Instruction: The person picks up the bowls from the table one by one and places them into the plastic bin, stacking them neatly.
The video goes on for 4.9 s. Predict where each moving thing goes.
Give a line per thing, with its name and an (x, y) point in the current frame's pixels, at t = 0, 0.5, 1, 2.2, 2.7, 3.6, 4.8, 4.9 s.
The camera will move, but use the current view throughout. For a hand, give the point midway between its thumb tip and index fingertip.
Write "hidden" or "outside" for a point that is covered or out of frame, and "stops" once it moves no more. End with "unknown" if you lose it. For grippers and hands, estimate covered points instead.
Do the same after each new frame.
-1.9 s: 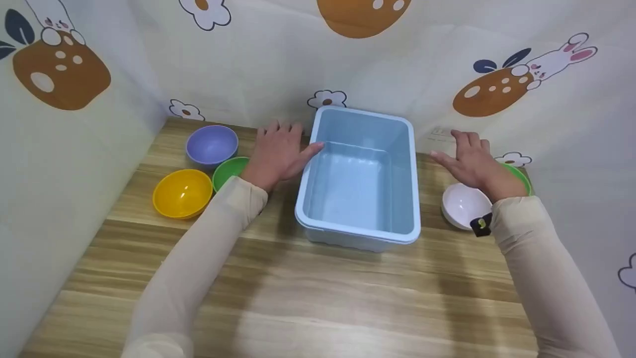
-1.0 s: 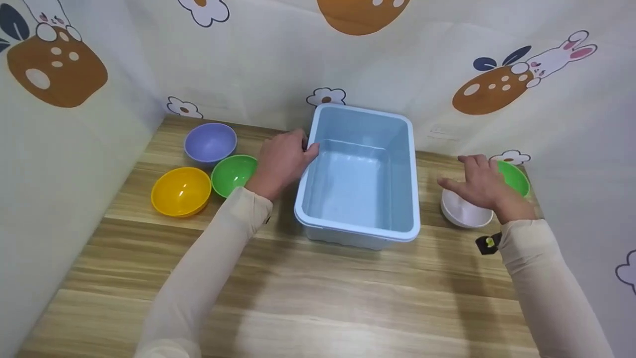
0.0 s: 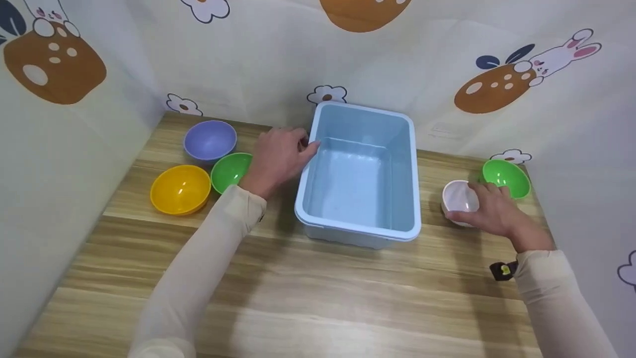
white plastic bowl: (464, 203) (463, 202) (464, 201) (466, 193) (469, 184) (468, 159) (453, 141) (450, 139)
right hand: (454, 201) (454, 204) (459, 204) (460, 195) (463, 185) (462, 160) (445, 138) (441, 137)

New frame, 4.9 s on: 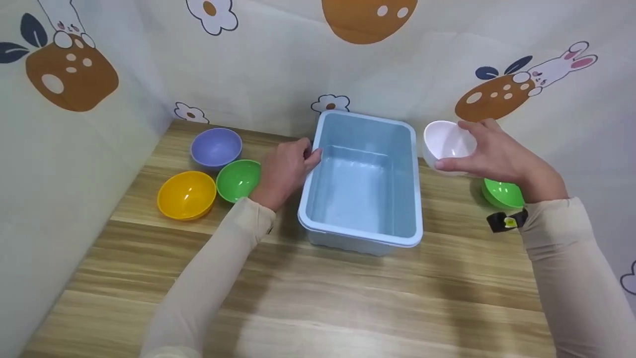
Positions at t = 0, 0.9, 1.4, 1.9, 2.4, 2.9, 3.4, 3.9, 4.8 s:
white plastic bowl: (450, 147) (413, 140) (397, 139) (388, 134) (372, 137) (361, 142) (349, 145) (343, 152) (349, 162)
right hand: (442, 145) (407, 139) (391, 137) (382, 134) (366, 140) (353, 146) (344, 149) (337, 155) (344, 164)

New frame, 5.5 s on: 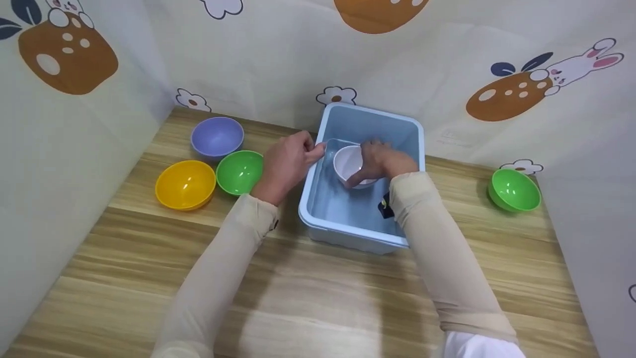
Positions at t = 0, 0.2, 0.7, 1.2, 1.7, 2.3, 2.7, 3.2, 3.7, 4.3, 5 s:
right hand: (351, 171) (352, 174) (353, 173) (356, 168) (354, 161) (353, 147) (367, 140) (396, 124) (434, 117) (478, 127) (507, 154)

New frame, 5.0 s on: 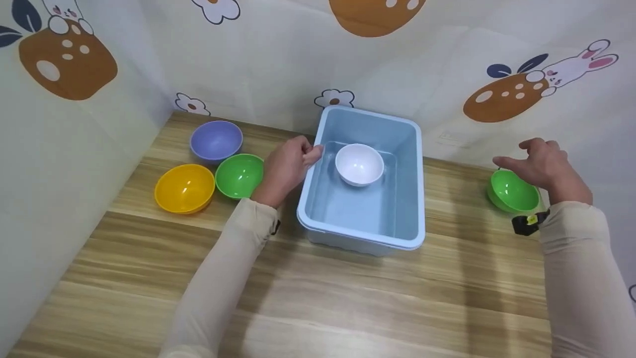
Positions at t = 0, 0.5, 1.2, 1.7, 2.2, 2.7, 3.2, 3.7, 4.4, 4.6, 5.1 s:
green plastic bowl: (513, 192) (513, 192) (509, 190) (511, 190) (510, 189) (506, 188) (507, 179) (510, 166) (504, 149) (497, 147) (478, 141)
right hand: (505, 155) (510, 165) (509, 183) (509, 187) (506, 188) (505, 188) (504, 175) (509, 161) (497, 146) (488, 145) (470, 137)

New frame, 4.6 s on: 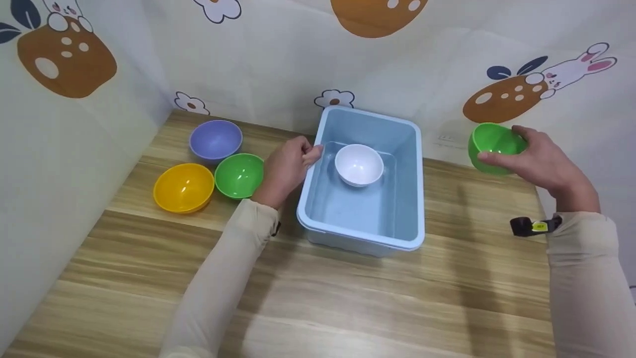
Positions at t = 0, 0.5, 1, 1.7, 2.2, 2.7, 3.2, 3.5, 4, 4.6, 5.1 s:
green plastic bowl: (497, 148) (479, 142) (452, 136) (415, 125) (393, 123) (376, 128) (364, 133) (365, 135) (363, 144) (358, 157) (357, 159)
right hand: (488, 147) (470, 138) (447, 128) (412, 118) (388, 120) (371, 125) (359, 130) (359, 133) (358, 142) (355, 152) (353, 156)

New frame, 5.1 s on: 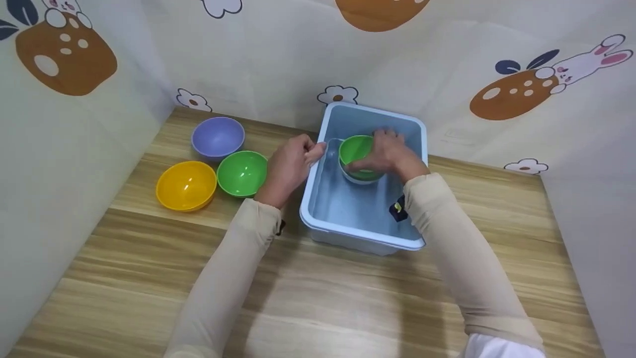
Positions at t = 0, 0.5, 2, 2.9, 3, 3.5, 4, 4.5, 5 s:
left hand: (315, 153) (315, 153) (313, 153) (277, 141) (269, 141) (230, 146) (217, 154) (209, 163) (206, 174)
right hand: (357, 153) (356, 159) (358, 152) (383, 121) (390, 120) (413, 129) (416, 144) (416, 150) (416, 151)

